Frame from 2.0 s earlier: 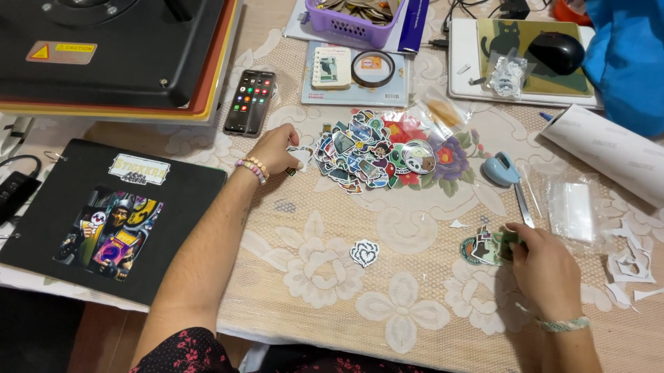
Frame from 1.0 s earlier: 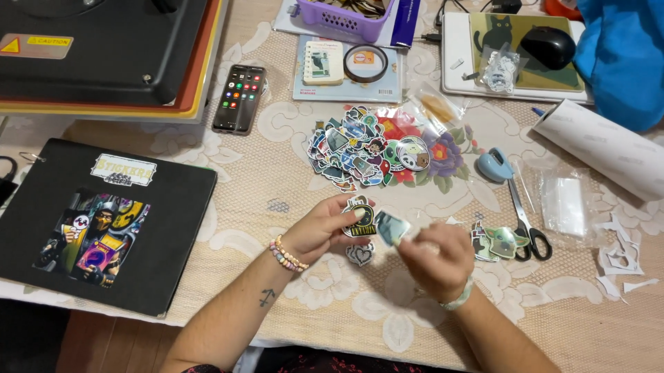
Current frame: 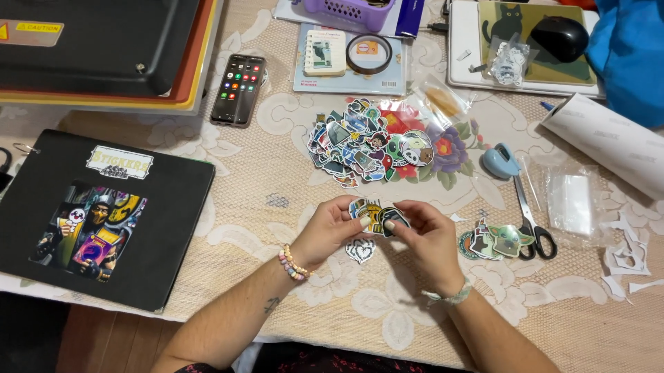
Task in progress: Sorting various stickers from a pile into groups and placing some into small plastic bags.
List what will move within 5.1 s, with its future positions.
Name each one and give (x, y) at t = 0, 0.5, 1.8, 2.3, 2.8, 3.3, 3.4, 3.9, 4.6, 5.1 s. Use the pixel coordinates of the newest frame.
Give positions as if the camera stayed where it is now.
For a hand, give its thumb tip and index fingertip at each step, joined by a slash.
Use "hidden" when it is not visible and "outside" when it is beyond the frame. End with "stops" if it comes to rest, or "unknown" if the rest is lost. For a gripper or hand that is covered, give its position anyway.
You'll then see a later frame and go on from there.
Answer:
small bunch of black, yellow and grey stickers: (378, 218) (382, 215) (489, 242) stops
round cartoon bear stickers: (416, 148) (416, 148) (416, 148) (412, 145) (425, 135) (378, 214) (380, 213) (389, 216) (378, 230) (452, 246)
left hand: (372, 220)/(374, 205) (369, 223)/(368, 208) (377, 229)/(382, 224) (366, 218)/(373, 213) (365, 219)/(374, 214) (365, 218)/(372, 185) (359, 211)/(373, 196) (364, 214)/(362, 202) (382, 235)/(362, 222) (391, 242)/(392, 214)
right hand: (378, 225)/(390, 204) (393, 216)/(400, 202) (460, 218)/(458, 199) (413, 156)/(413, 126) (425, 141)/(424, 125) (364, 221)/(370, 201) (373, 215)/(378, 200) (385, 213)/(384, 202) (382, 228)/(384, 213) (459, 247)/(463, 227)

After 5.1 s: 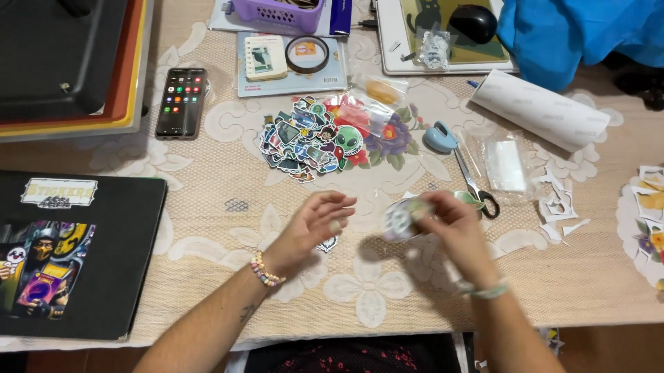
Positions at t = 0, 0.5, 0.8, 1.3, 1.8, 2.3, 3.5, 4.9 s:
round cartoon bear stickers: (404, 219) (367, 221) (360, 275) stops
round cartoon bear sticker: hidden (309, 212) (312, 212) (347, 241) (370, 273) (367, 275) (367, 275) hidden
round black and red sticker: hidden (328, 216) (330, 215) (370, 247) (467, 252) (379, 240) (337, 201) (343, 203)
round portrait sticker with lettering: hidden hidden hidden hidden hidden hidden (363, 203) (373, 268)
green alien head sticker: (349, 140) (349, 140) (349, 140) (349, 140) (349, 140) (349, 140) (381, 186) (382, 241)
left hand: (346, 223)/(347, 199) (327, 212)/(333, 203) (333, 215)/(332, 205) (349, 235)/(353, 226) (376, 269)/(375, 260) (379, 249)/(381, 242) (347, 212)/(351, 206) (338, 212)/(329, 172)
right hand: (411, 218)/(412, 200) (371, 225)/(373, 206) (362, 263)/(369, 229) (366, 247)/(362, 235) (469, 250)/(460, 236) (372, 239)/(384, 230) (383, 195)/(386, 182) (388, 242)/(390, 233)

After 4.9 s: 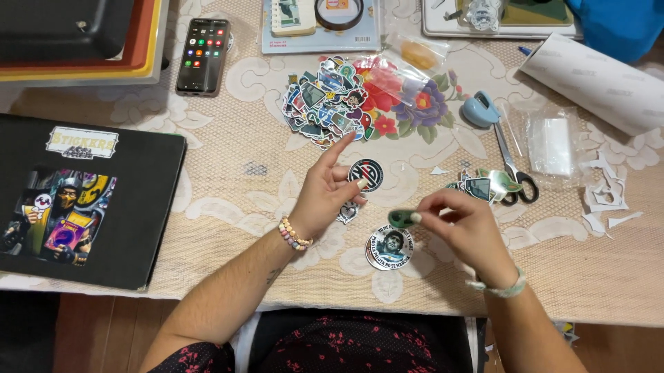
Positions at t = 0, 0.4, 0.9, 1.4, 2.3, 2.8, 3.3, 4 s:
green alien head sticker: (404, 218) (388, 178) (382, 186) (381, 189) (384, 195) (475, 182) stops
left hand: (360, 184)/(353, 141) (368, 187)/(367, 163) (374, 197)/(376, 176) (372, 196)/(376, 177) (375, 200)/(373, 189) (364, 183)/(365, 184) (325, 153)/(321, 135) (326, 153)/(298, 121)
right hand: (411, 220)/(414, 210) (396, 174)/(406, 167) (381, 180)/(390, 171) (384, 185)/(389, 175) (382, 192)/(385, 177) (480, 175)/(482, 169) (378, 126)/(375, 115) (315, 98)/(335, 75)

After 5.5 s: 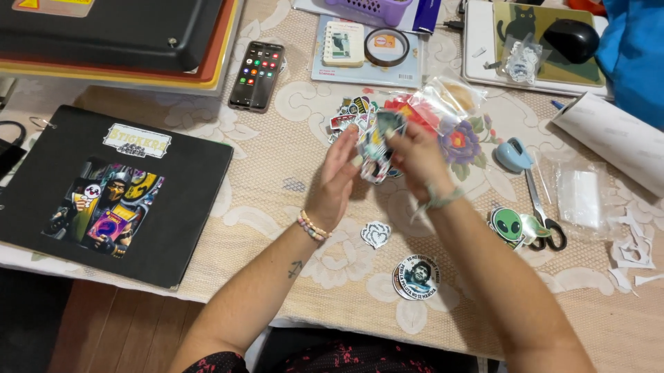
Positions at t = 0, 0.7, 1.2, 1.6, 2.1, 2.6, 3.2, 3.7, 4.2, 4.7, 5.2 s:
handful of assorted stickers: (376, 148) (368, 176) (369, 177) (366, 178) (367, 179) (367, 179) (366, 180) (373, 184) (374, 182) (374, 187) (371, 190)
grey-green angular sticker: (389, 125) (397, 157) (427, 179) (438, 182) (438, 192) (407, 217) (406, 215) hidden hidden hidden hidden
small blue and white sticker: hidden hidden (423, 194) (423, 194) (423, 194) (425, 190) (427, 185) (398, 219) hidden hidden hidden
yellow Ferrari shield sticker: hidden (373, 167) (378, 172) (378, 171) (378, 173) (379, 173) (376, 173) (388, 187) (404, 214) stops
dark blue figure sticker: hidden hidden hidden hidden hidden hidden hidden hidden (377, 182) (414, 222) (409, 233)
left hand: (361, 156)/(351, 128) (369, 177)/(372, 169) (371, 175)/(372, 166) (368, 178)/(372, 167) (367, 178)/(369, 168) (368, 180)/(371, 170) (368, 179)/(371, 168) (383, 187)/(378, 172) (376, 182)/(380, 172) (374, 175)/(378, 171) (387, 186)/(385, 176)
right hand: (385, 133)/(384, 124) (387, 166)/(389, 151) (434, 190)/(431, 173) (445, 186)/(439, 179) (444, 184)/(443, 178) (405, 213)/(404, 196) (428, 184)/(438, 172) (385, 198)/(395, 185) (407, 202)/(416, 190) (415, 212)/(420, 208) (411, 185)/(416, 176)

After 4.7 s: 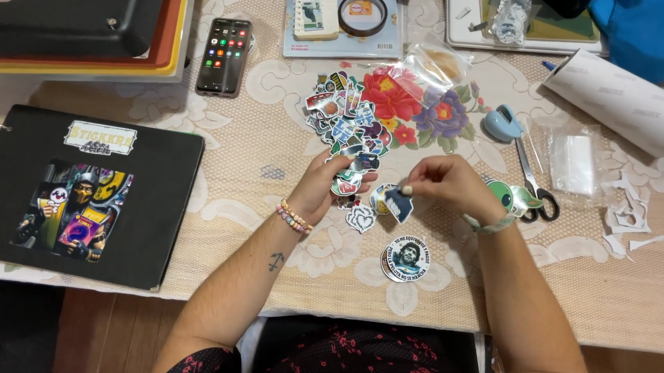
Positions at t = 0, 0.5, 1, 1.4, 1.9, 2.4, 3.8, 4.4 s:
dark glossy sticker: (364, 162) (379, 159) (398, 211) hidden hidden hidden hidden hidden
green and white sticker: (348, 183) (351, 179) (371, 175) (393, 221) stops
navy sticker with white lettering: hidden hidden (356, 166) (355, 170) (403, 177) hidden hidden (411, 193)
yellow shield sticker: hidden hidden hidden hidden (358, 177) (375, 181) (395, 210) hidden
green alien face sticker: hidden hidden hidden hidden hidden (350, 177) (385, 172) (393, 206)
red cherry sticker: hidden hidden hidden hidden hidden (353, 166) (361, 164) (381, 200)
left hand: (354, 157)/(359, 152) (368, 168)/(367, 158) (371, 177)/(368, 164) (361, 176)/(366, 162) (361, 164)/(369, 167) (369, 191)/(371, 164) (369, 177)/(368, 168) (378, 195)/(377, 181)
right hand: (400, 193)/(406, 188) (394, 164)/(400, 154) (377, 179)/(381, 167) (397, 169)/(403, 161) (413, 166)/(415, 157) (373, 179)/(378, 170) (381, 179)/(384, 169) (409, 159)/(415, 163)

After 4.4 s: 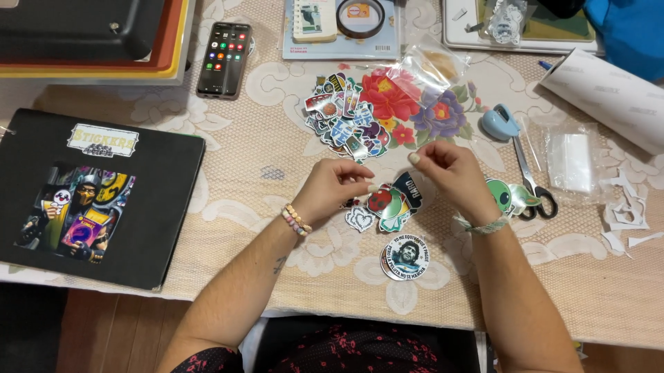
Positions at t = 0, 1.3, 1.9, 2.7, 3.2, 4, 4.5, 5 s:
white heart-shaped stickers: (359, 218) (359, 218) (359, 218) (360, 221) (356, 219) (263, 198) (270, 200) (270, 200)
navy sticker with white lettering: (409, 192) hidden (410, 188) (426, 179) stops
yellow shield sticker: hidden hidden (400, 186) (403, 166) stops
green alien face sticker: (391, 204) (391, 204) (386, 192) (391, 172) stops
red cherry sticker: (380, 199) (379, 201) (378, 202) (382, 190) (385, 182) stops
small black-haired cartoon character sticker: hidden (357, 215) (355, 211) (338, 183) (315, 130) (250, 90) (365, 154) (415, 191)
left hand: (376, 193)/(375, 180) (349, 218)/(354, 216) (344, 210)/(348, 204) (331, 183)/(334, 169) (308, 134)/(303, 123) (246, 99)/(235, 94) (355, 162)/(350, 147) (370, 181)/(362, 164)
right hand: (407, 158)/(413, 162) (392, 186)/(391, 169) (395, 208)/(394, 177) (360, 227)/(360, 206) (363, 230)/(354, 210) (268, 207)/(262, 193) (407, 145)/(394, 137) (416, 175)/(414, 158)

